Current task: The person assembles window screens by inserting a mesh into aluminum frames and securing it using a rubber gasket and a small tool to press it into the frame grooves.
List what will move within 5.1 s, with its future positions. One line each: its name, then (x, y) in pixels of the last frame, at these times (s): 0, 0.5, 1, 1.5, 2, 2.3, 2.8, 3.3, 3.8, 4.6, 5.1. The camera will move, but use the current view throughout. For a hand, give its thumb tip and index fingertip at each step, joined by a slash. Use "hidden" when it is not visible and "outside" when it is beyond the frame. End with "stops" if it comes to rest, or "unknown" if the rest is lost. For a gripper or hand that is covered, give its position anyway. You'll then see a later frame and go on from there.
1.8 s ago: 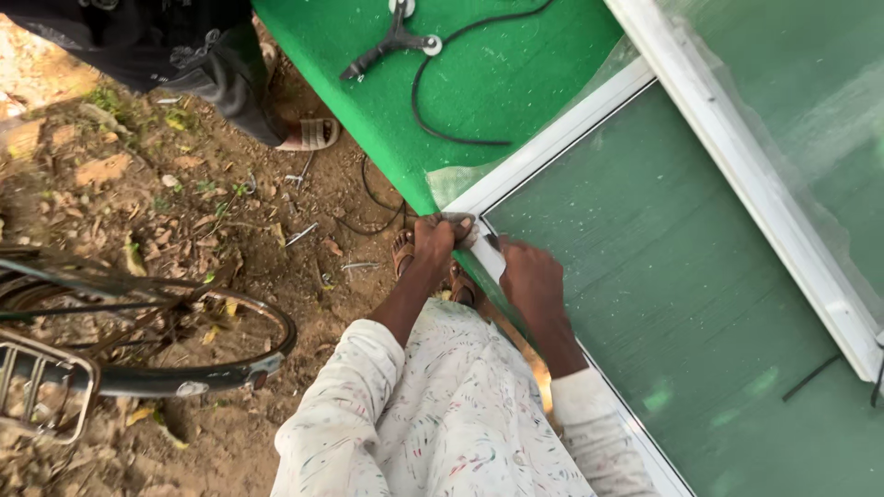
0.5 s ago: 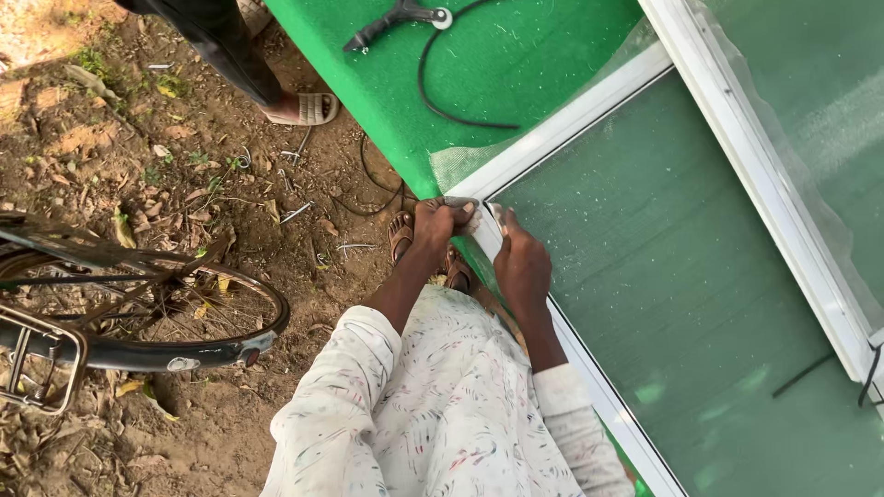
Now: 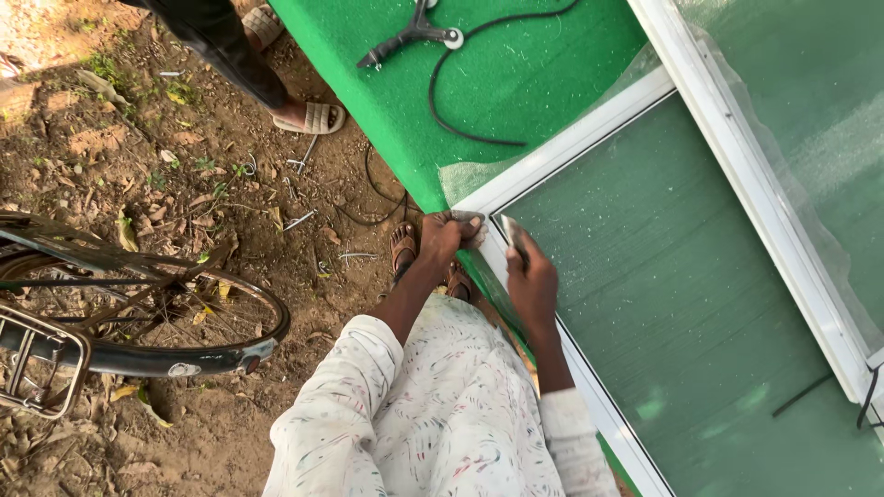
utility knife with black and yellow handle: (512, 237) (607, 313) (728, 263) (757, 214) (831, 166) outside (693, 258) (651, 361) (553, 449) (556, 424) (550, 405)
white aluminum mesh screen frame: (725, 338) (704, 346) (702, 320) (690, 279) (679, 269) (684, 265) (696, 281) (688, 324) (689, 365) (651, 413) (647, 398)
large white screen frame with trailing gasket: (815, 124) (815, 124) (815, 124) outside outside (829, 217) stops
left hand: (476, 220)/(478, 218) (471, 220)/(473, 215) (472, 205)/(471, 200) (478, 189)/(467, 190) (476, 194)/(464, 196) (478, 194)/(467, 197) (477, 192)/(471, 196) (450, 219)/(447, 223) (471, 253)/(468, 255) (498, 281)/(488, 281) (557, 162)/(556, 154)
right hand: (512, 249)/(517, 226) (598, 311)/(598, 304) (745, 239)/(733, 235) (782, 187)/(773, 182) (842, 131)/(828, 133) outside (694, 238)/(675, 234) (655, 339)/(642, 331) (570, 426)/(556, 417) (576, 411)/(562, 396) (565, 393)/(553, 381)

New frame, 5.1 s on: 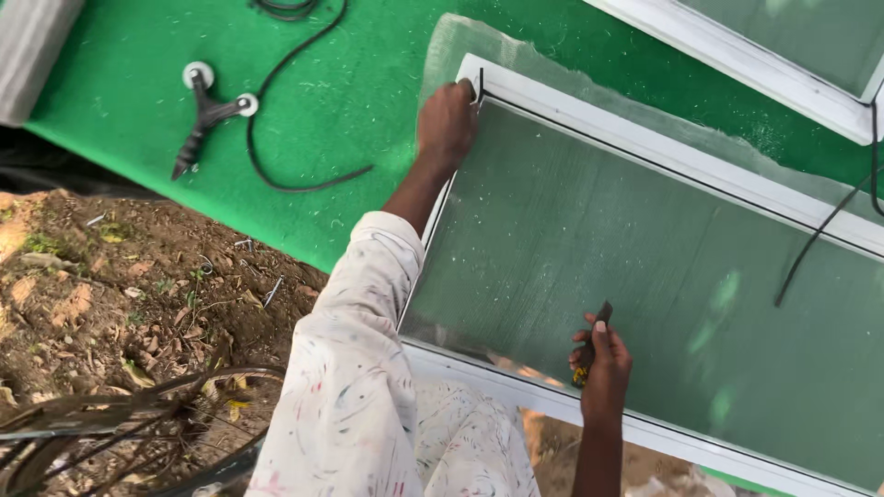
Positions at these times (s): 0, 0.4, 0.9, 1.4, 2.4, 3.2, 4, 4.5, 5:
utility knife with black and yellow handle: (593, 342) (569, 264) (567, 107) (549, 93) (545, 94) stops
white aluminum mesh screen frame: (684, 290) (690, 265) (705, 243) (706, 244) (708, 235) stops
left hand: (475, 107)/(469, 100) (515, 69)/(531, 61) (531, 68)/(528, 62) (524, 77)/(519, 74) (533, 83)/(540, 65) (535, 88)/(540, 69) stops
right hand: (600, 324)/(586, 317) (565, 271)/(565, 264) (563, 114)/(563, 113) (542, 99)/(551, 78) (541, 110)/(558, 92) (542, 105)/(557, 81) (539, 117)/(555, 89) (536, 114)/(553, 85) (537, 110)/(555, 80)

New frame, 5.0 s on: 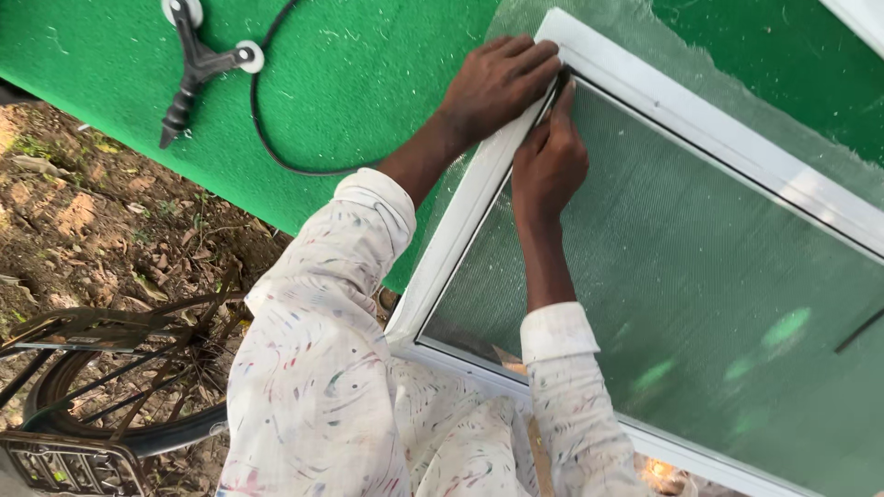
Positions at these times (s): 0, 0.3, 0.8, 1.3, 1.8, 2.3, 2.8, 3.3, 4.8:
utility knife with black and yellow handle: (555, 94) (558, 96) (559, 98) (557, 96) (557, 98) (557, 102) (555, 89) (556, 95) (585, 419)
white aluminum mesh screen frame: (725, 304) (726, 310) (727, 312) (722, 306) (720, 301) (719, 297) (712, 286) (708, 289) (648, 276)
left hand: (548, 89)/(552, 67) (550, 91)/(555, 68) (551, 95)/(555, 71) (557, 91)/(555, 68) (561, 72)/(552, 56) (556, 70)/(551, 53) (555, 64)/(547, 50) (554, 57)/(546, 45) (406, 180)/(398, 172)
right hand: (548, 118)/(573, 80) (550, 122)/(572, 88) (549, 122)/(573, 91) (548, 130)/(571, 98) (548, 124)/(572, 90) (546, 123)/(573, 89) (545, 116)/(568, 81) (546, 116)/(572, 86) (603, 414)/(594, 409)

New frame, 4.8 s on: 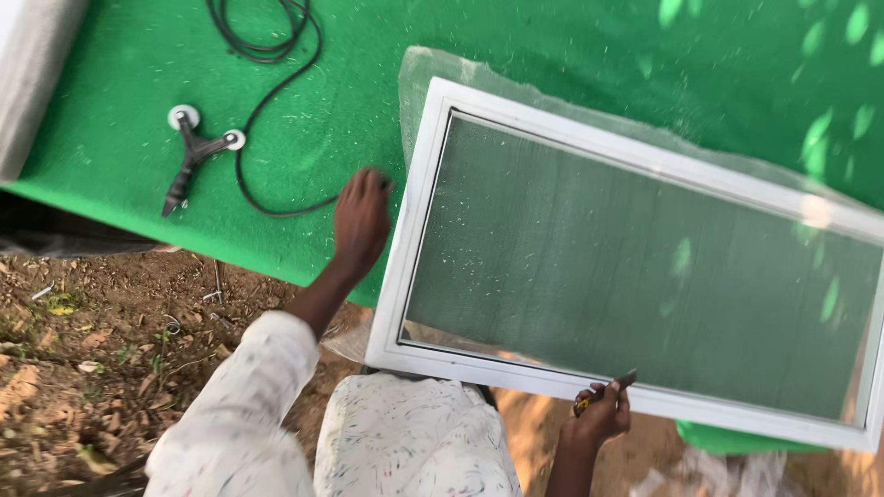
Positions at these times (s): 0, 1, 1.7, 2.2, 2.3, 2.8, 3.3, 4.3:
utility knife with black and yellow handle: (604, 392) outside outside outside outside outside (797, 477) outside
white aluminum mesh screen frame: (633, 262) (633, 262) (633, 262) (633, 262) (633, 262) (589, 302) (581, 253) (667, 329)
left hand: (388, 189)/(381, 185) (410, 438)/(403, 438) (518, 372)/(509, 370) (668, 435)/(650, 430) (701, 443)/(684, 437) (704, 280)/(702, 264) (749, 287)/(734, 250) (769, 477)/(760, 428)
right hand: (617, 381)/(609, 381) outside outside outside outside outside/(755, 494) (792, 454)/(773, 447) outside

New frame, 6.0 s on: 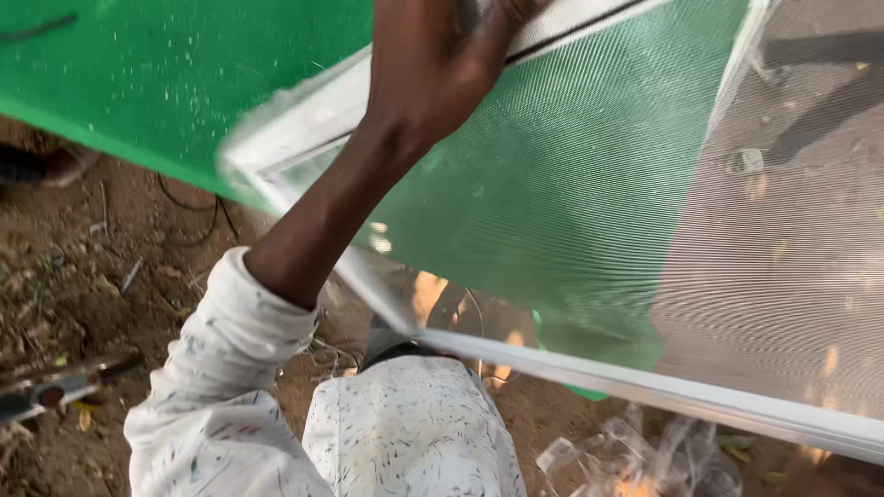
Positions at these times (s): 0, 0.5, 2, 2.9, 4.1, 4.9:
utility knife with black and yellow handle: hidden hidden outside (447, 29) (273, 75) (213, 92)
white aluminum mesh screen frame: (649, 207) (659, 78) outside outside (410, 5) outside
left hand: (529, 1)/outside (416, 128)/(426, 114) (584, 138)/(583, 159) (275, 104)/(256, 110) (207, 124)/(208, 121) (193, 112)/(168, 89)
right hand: (807, 404)/(780, 400) (808, 125)/(784, 137) outside (445, 27)/(458, 56) (270, 79)/(261, 60) (227, 105)/(207, 78)

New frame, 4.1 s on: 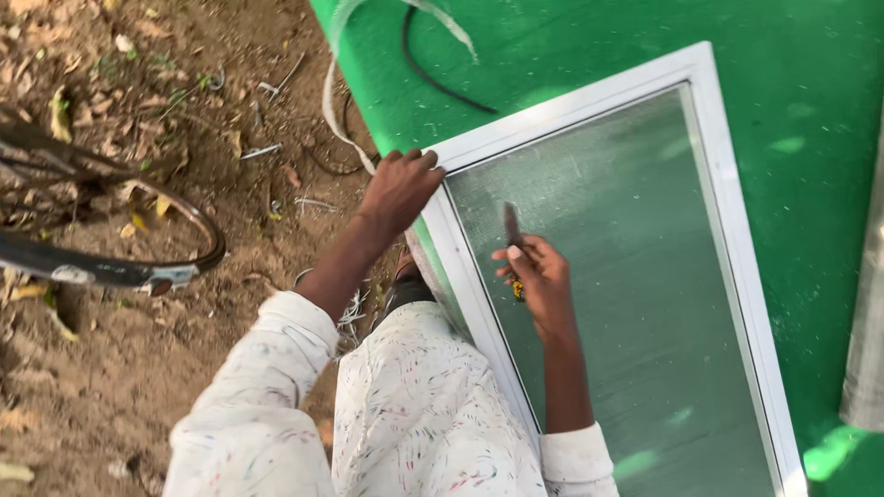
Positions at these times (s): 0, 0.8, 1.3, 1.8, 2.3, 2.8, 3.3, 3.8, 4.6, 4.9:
utility knife with black and yellow handle: (514, 246) (461, 187) (455, 187) (451, 186) (450, 188) (449, 185) (451, 181) (453, 184) (539, 275) (533, 280)
white aluminum mesh screen frame: (622, 324) (631, 316) (632, 312) (632, 314) (632, 318) (635, 313) (637, 311) (635, 317) (646, 325) (642, 323)
left hand: (425, 185)/(428, 184) (433, 176)/(443, 153) (434, 175)/(444, 153) (435, 178)/(444, 154) (437, 181)/(445, 155) (436, 176)/(444, 150) (437, 173)/(444, 147) (438, 162)/(440, 145) (458, 174)/(450, 136) (458, 176)/(450, 137)
right hand: (512, 249)/(516, 226) (458, 204)/(469, 177) (452, 205)/(464, 176) (447, 205)/(459, 176) (446, 210)/(460, 177) (443, 212)/(458, 177) (445, 206)/(459, 170) (448, 199)/(462, 169) (537, 280)/(546, 259) (533, 285)/(533, 268)

